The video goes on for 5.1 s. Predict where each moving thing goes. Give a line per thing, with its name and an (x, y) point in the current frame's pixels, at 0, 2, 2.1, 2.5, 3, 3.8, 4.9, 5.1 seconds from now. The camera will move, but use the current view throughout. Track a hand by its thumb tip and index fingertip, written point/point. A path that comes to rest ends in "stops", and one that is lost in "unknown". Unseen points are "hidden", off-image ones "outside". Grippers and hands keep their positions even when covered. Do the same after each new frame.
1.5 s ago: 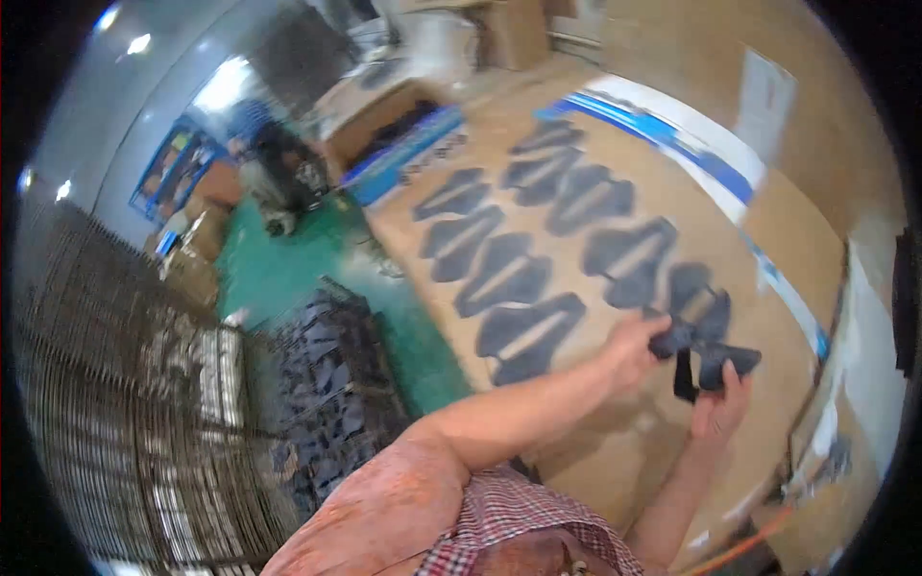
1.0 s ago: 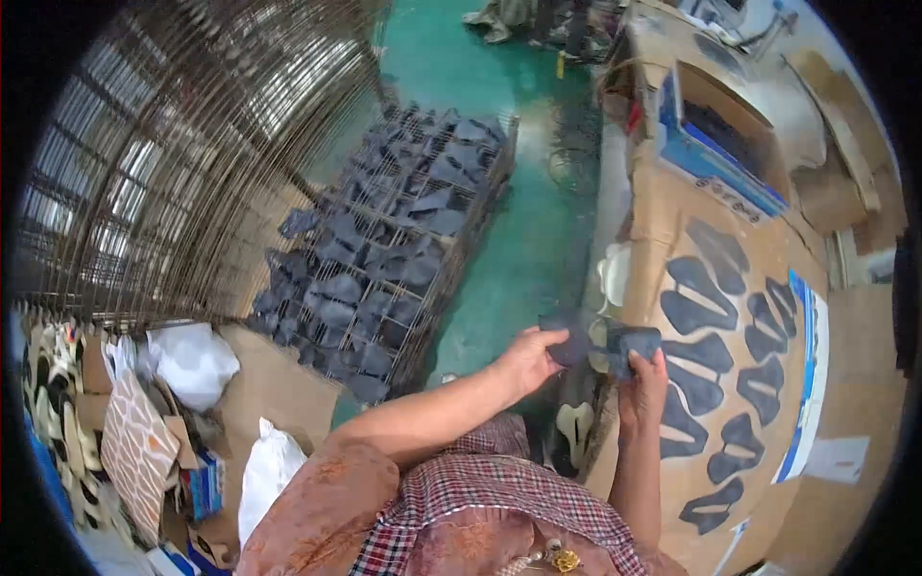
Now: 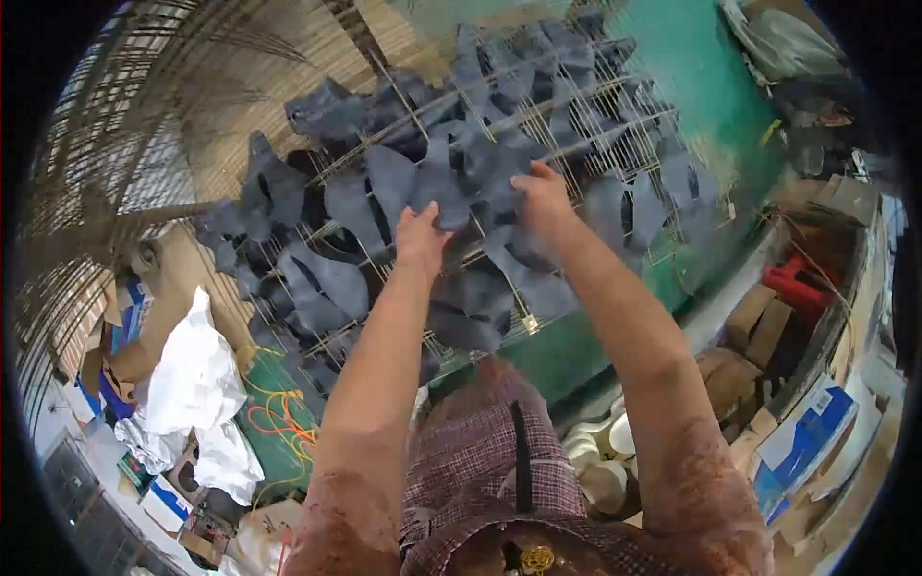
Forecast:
dark gray shoe upper piece: outside outside outside outside outside outside (604, 339) (567, 168)
left hand: (435, 202)/(430, 198) outside outside outside outside outside (501, 343)/(499, 341) (491, 208)/(488, 204)
right hand: (515, 176)/(523, 162) outside outside outside outside outside (640, 304)/(646, 281) (595, 136)/(595, 116)

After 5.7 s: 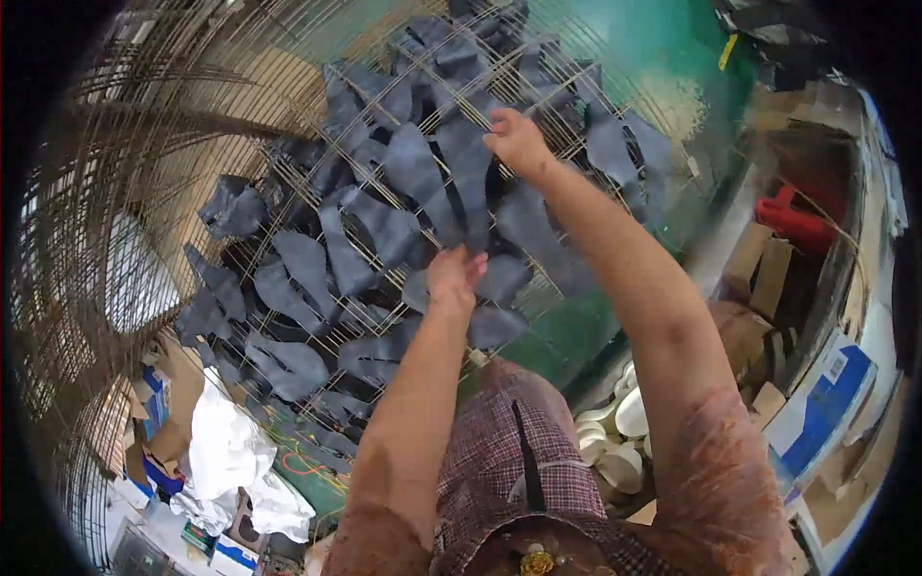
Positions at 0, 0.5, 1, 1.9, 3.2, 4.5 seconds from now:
dark gray shoe upper piece: outside outside outside outside outside (609, 550)
left hand: (462, 247)/(461, 246) (413, 413)/(412, 405) (496, 510)/(498, 500) (575, 567)/(578, 556) outside (553, 501)/(551, 489)
right hand: (486, 141)/(493, 117) (567, 419)/(566, 411) (587, 557)/(594, 552) outside outside (659, 510)/(668, 499)

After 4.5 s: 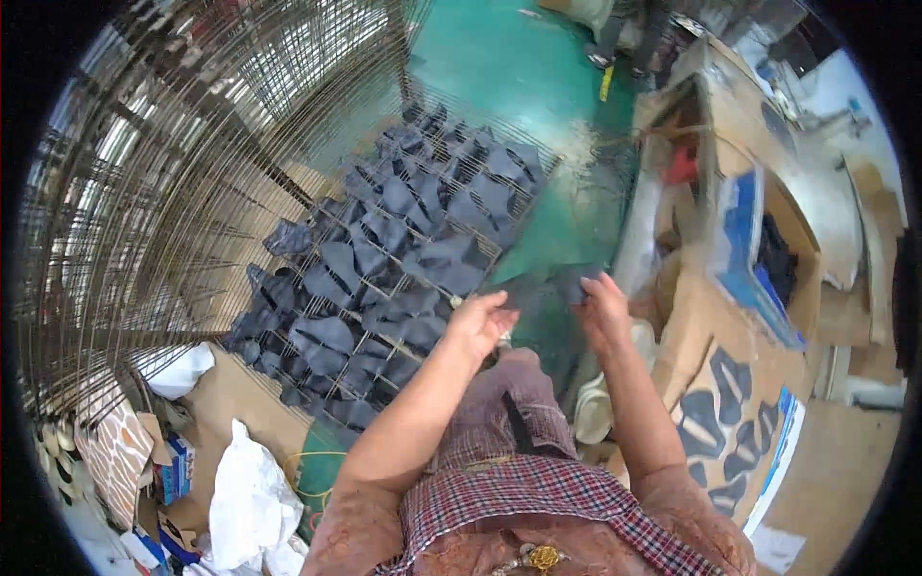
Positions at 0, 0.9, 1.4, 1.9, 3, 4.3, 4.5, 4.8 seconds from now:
dark gray shoe upper piece: (547, 291) (448, 171) (445, 184) stops
dark gray shoe upper piece: (684, 547) (684, 547) (684, 547) (684, 547) (694, 555) (606, 217) (534, 140) (479, 93)
left hand: (503, 293)/(500, 291) (451, 193)/(449, 196) (431, 298)/(428, 294) (612, 396)/(611, 385) (688, 528)/(693, 518) (546, 230)/(547, 230) (499, 183)/(499, 185) (446, 118)/(445, 118)
right hand: (586, 281)/(587, 272) (483, 152)/(486, 146) (597, 314)/(598, 307) (651, 517)/(652, 515) (659, 559)/(660, 560) (631, 218)/(633, 214) (564, 156)/(563, 153) (495, 96)/(494, 96)

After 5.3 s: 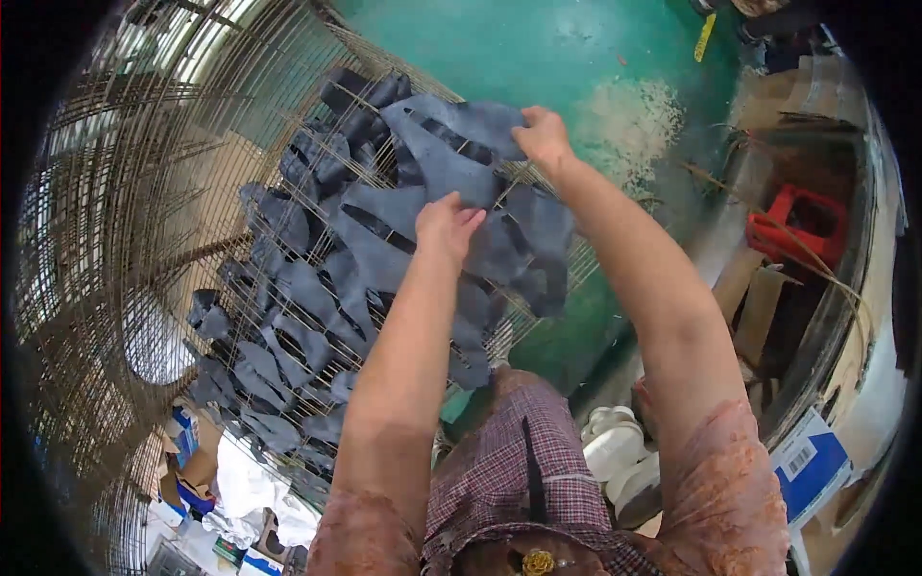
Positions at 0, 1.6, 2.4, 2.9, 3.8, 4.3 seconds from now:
dark gray shoe upper piece: (455, 145) (422, 178) stops
left hand: (452, 196)/(457, 198) (346, 508)/(348, 508) (382, 529)/(384, 521) outside outside outside
right hand: (517, 131)/(521, 115) (505, 546)/(508, 542) outside outside outside outside

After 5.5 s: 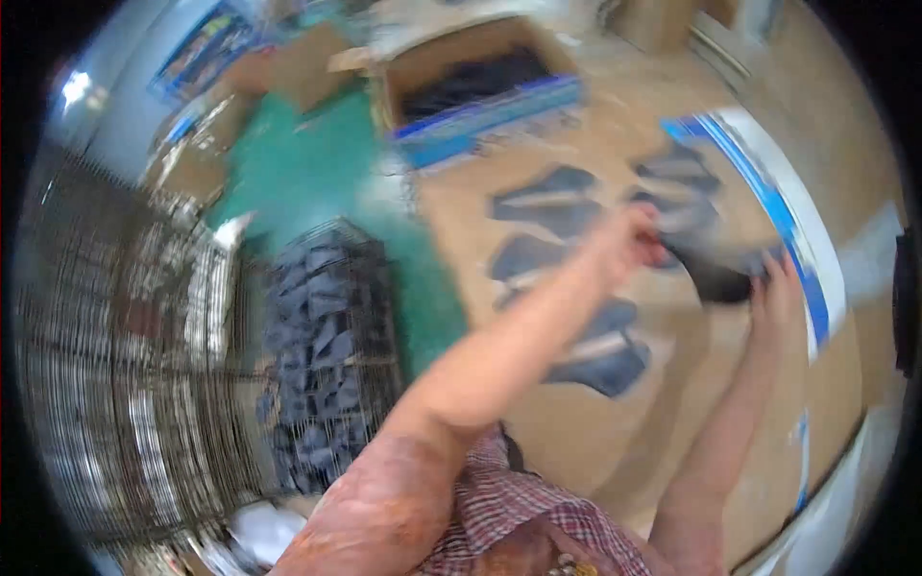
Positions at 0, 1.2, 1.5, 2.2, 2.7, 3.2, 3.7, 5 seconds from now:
dark gray shoe upper piece: (717, 271) (285, 379) (262, 379) stops
dark gray shoe upper piece: (605, 353) (605, 353) (605, 353) (605, 353) (605, 353) (605, 353) (599, 347) (479, 258)
left hand: (651, 226)/(654, 214) (281, 420)/(280, 415) (259, 407)/(261, 406) (280, 406)/(282, 405) (324, 443)/(327, 441) (377, 353)/(383, 347) (531, 362)/(524, 355) (405, 262)/(414, 254)
right hand: (764, 253)/(768, 236) (272, 352)/(276, 337) (255, 356)/(254, 349) (277, 337)/(280, 336) (363, 350)/(368, 345) (627, 372)/(632, 365) (605, 412)/(608, 405) (548, 234)/(557, 228)

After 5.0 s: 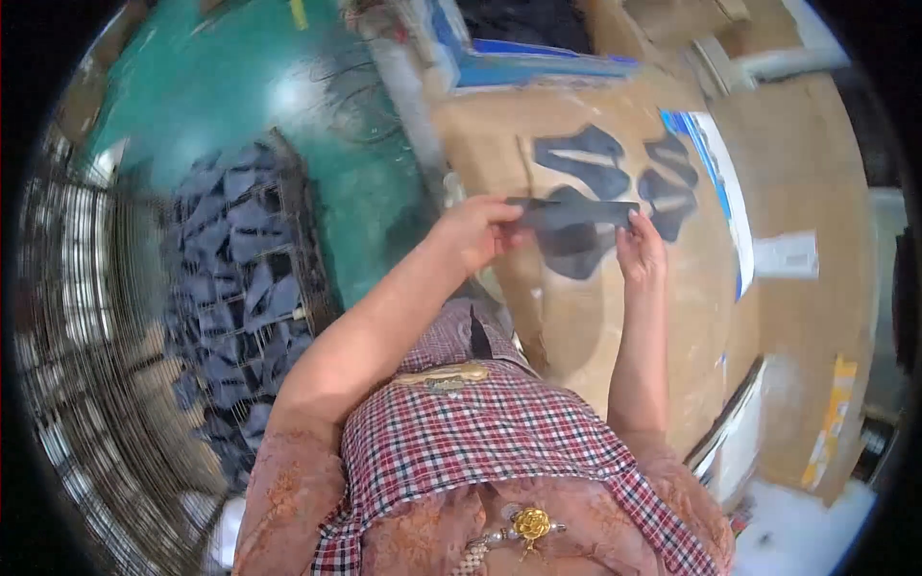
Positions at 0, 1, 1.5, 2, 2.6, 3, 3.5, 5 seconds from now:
dark gray shoe upper piece: (573, 220) (150, 278) (167, 291) hidden hidden hidden hidden hidden
dark gray shoe upper piece: (573, 256) (573, 256) (573, 256) (573, 256) (573, 256) (579, 239) (601, 236) (136, 215)
left hand: (517, 215)/(511, 203) (161, 306)/(159, 311) (195, 332)/(194, 336) (255, 300)/(252, 297) (500, 198)/(498, 195) (541, 213)/(539, 201) (582, 226)/(578, 217) (134, 243)/(135, 242)
right hand: (633, 213)/(636, 209) (144, 248)/(143, 243) (191, 220)/(194, 221) (363, 195)/(362, 189) (633, 239)/(639, 236) (589, 286)/(588, 283) (565, 277)/(534, 266) (141, 194)/(147, 184)

